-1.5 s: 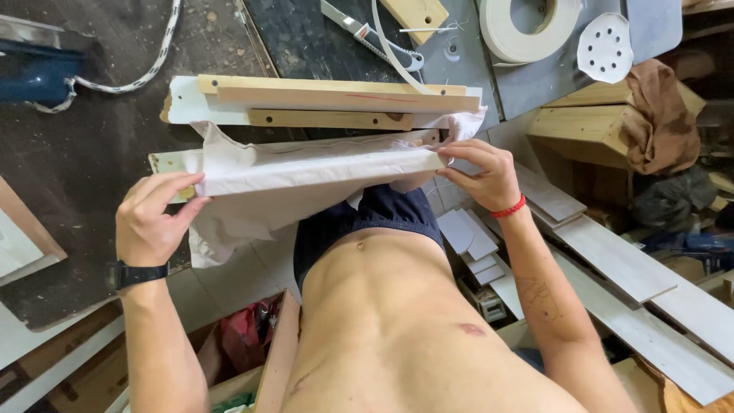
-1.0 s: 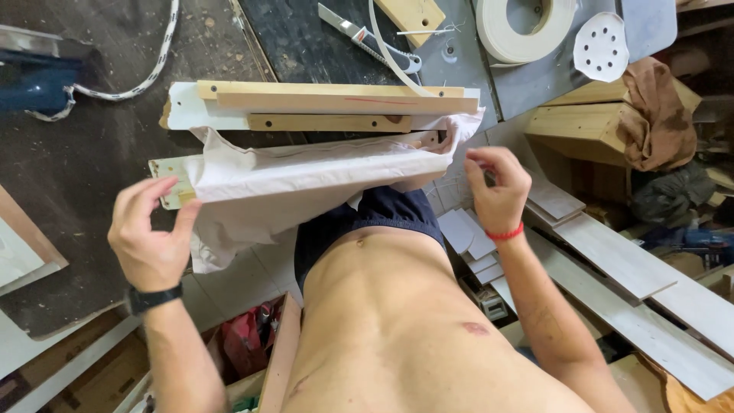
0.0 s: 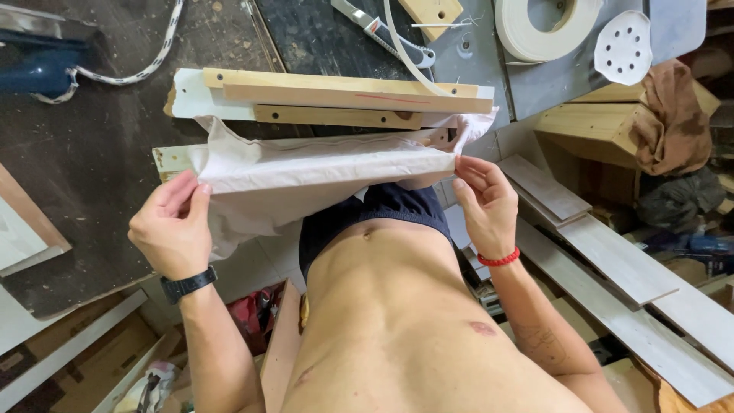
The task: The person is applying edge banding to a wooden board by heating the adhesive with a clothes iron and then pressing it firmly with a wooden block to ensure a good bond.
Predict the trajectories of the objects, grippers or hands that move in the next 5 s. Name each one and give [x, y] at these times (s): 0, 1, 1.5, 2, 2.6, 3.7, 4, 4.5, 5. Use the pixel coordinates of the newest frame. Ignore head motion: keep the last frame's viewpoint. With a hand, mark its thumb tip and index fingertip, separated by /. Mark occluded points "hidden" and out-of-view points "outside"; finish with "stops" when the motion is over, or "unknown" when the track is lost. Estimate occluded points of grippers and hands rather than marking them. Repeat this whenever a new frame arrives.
left hand: [206, 186]/[191, 172] [206, 183]/[188, 171] [309, 175]/[288, 160] [366, 158]/[364, 168] [351, 169]/[350, 175] [212, 200]/[205, 176] [209, 205]/[182, 174] [208, 189]/[193, 178] [161, 178]/[161, 170]
right hand: [456, 181]/[462, 161] [475, 178]/[468, 156] [464, 122]/[461, 94] [372, 175]/[354, 156] [403, 175]/[394, 162] [452, 170]/[451, 155] [459, 173]/[465, 150] [459, 184]/[463, 157] [463, 190]/[471, 158]

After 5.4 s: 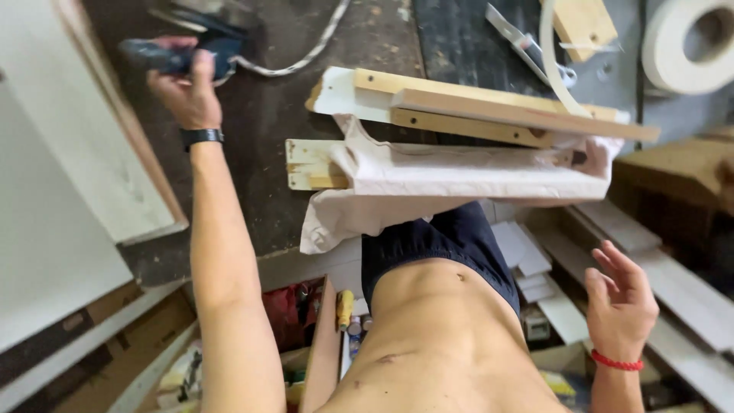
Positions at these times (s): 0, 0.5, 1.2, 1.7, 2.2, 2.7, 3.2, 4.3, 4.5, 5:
blue clothes iron: [195, 44] [274, 115] [388, 179] [446, 185] [533, 188] [595, 191] [588, 186] [350, 188] [307, 190] [190, 211]
left hand: [202, 52]/[190, 43] [264, 121]/[249, 110] [411, 206]/[389, 187] [466, 209]/[445, 193] [545, 212]/[530, 194] [608, 212]/[588, 193] [595, 208]/[582, 189] [374, 206]/[353, 194] [320, 196]/[301, 190] [163, 195]/[153, 256]
right hand: [594, 271]/[610, 251] [564, 268]/[570, 248] [598, 259]/[607, 237] [617, 263]/[626, 239] [649, 278]/[657, 258] [658, 282]/[665, 264] [643, 278]/[649, 261] [583, 225]/[592, 211] [528, 213]/[534, 199] [420, 190]/[422, 180]

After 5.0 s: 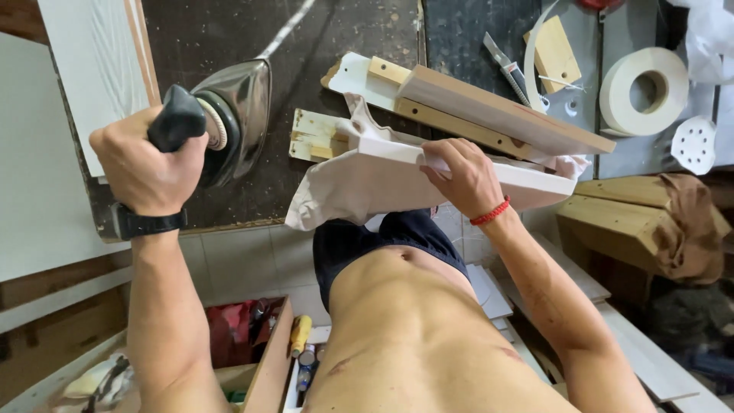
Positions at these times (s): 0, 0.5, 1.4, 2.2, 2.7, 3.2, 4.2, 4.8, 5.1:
blue clothes iron: [216, 122] [234, 107] [411, 138] [541, 173] [572, 178] [551, 173] [369, 152] [448, 162] [501, 171]
left hand: [195, 100]/[166, 158] [222, 96]/[198, 134] [429, 161]/[410, 143] [555, 199]/[541, 179] [586, 200]/[576, 184] [561, 193]/[556, 181] [378, 170]/[364, 156] [465, 183]/[445, 167] [521, 192]/[499, 174]
right hand: [421, 163]/[426, 151] [372, 163]/[381, 135] [571, 237]/[584, 226] [591, 264]/[605, 252] [600, 265]/[611, 255] [586, 254]/[594, 242] [539, 242]/[545, 228] [559, 252]/[565, 238] [570, 261]/[576, 247]

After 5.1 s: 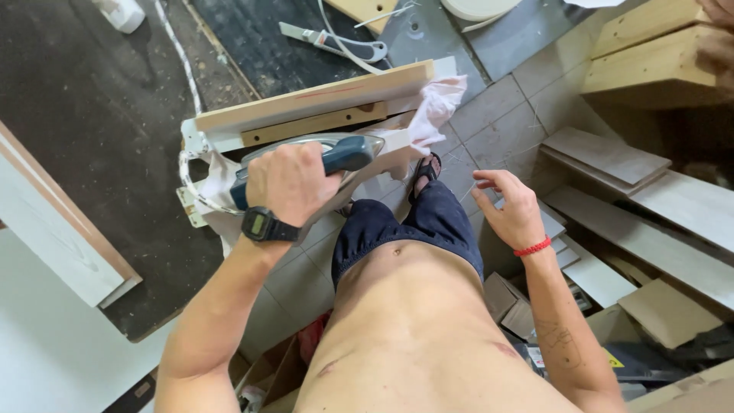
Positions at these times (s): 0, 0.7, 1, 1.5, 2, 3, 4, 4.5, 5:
blue clothes iron: [309, 164] [390, 125] [374, 133] [275, 173] [196, 207] [257, 181] [397, 127] [295, 164] [200, 205]
left hand: [340, 171]/[313, 165] [422, 140]/[391, 131] [406, 144]/[376, 137] [311, 178]/[277, 175] [215, 211]/[193, 216] [287, 189]/[258, 183] [426, 124]/[419, 138] [320, 169]/[317, 175] [228, 215]/[212, 211]
right hand: [476, 192]/[473, 176] [507, 208]/[509, 194] [500, 205]/[502, 189] [461, 198]/[459, 181] [430, 195]/[425, 177] [446, 193]/[441, 174] [465, 187]/[463, 169] [434, 191]/[429, 172] [409, 196]/[405, 179]

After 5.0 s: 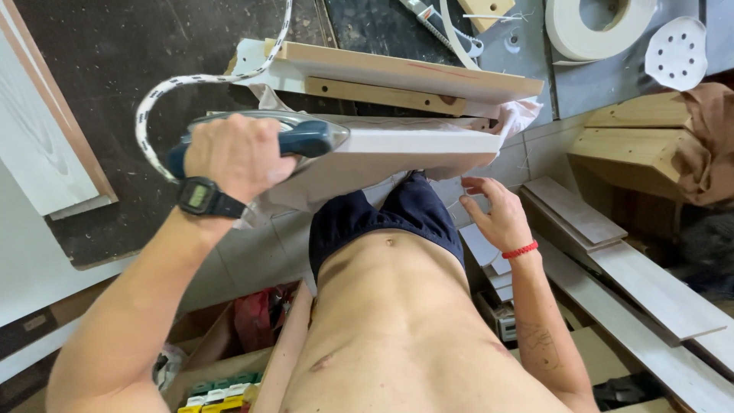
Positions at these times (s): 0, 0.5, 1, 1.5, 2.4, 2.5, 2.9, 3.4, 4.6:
blue clothes iron: [262, 140] [239, 144] [322, 141] [458, 135] [434, 133] [404, 133] [302, 137] [251, 141] [451, 136]
left hand: [289, 161]/[270, 151] [255, 159]/[240, 150] [352, 163]/[327, 152] [483, 145]/[475, 148] [455, 151]/[448, 151] [425, 152]/[418, 148] [333, 157]/[308, 147] [270, 159]/[250, 141] [481, 156]/[464, 146]
right hand: [463, 199]/[462, 182] [464, 205]/[465, 188] [478, 207]/[477, 189] [501, 214]/[502, 196] [498, 206]/[497, 188] [492, 205]/[492, 186] [473, 203]/[473, 186] [466, 208]/[466, 190] [504, 209]/[506, 192]

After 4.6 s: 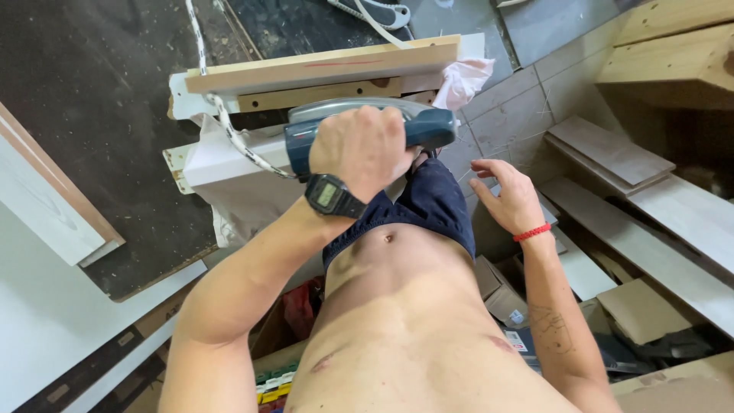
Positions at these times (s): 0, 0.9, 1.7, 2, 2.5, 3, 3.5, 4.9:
blue clothes iron: [367, 132] [329, 139] [194, 184] [188, 186] [245, 160] [365, 130] [412, 111] [183, 177]
left hand: [405, 144]/[383, 139] [354, 152]/[345, 151] [225, 198]/[202, 192] [218, 196]/[195, 188] [279, 174]/[257, 163] [394, 144]/[385, 143] [444, 109]/[440, 121] [204, 187]/[185, 178]
right hand: [473, 183]/[472, 166] [465, 184]/[463, 165] [421, 193]/[421, 175] [421, 194]/[420, 174] [443, 190]/[442, 171] [476, 189]/[475, 171] [481, 187]/[481, 168] [437, 189]/[435, 170]

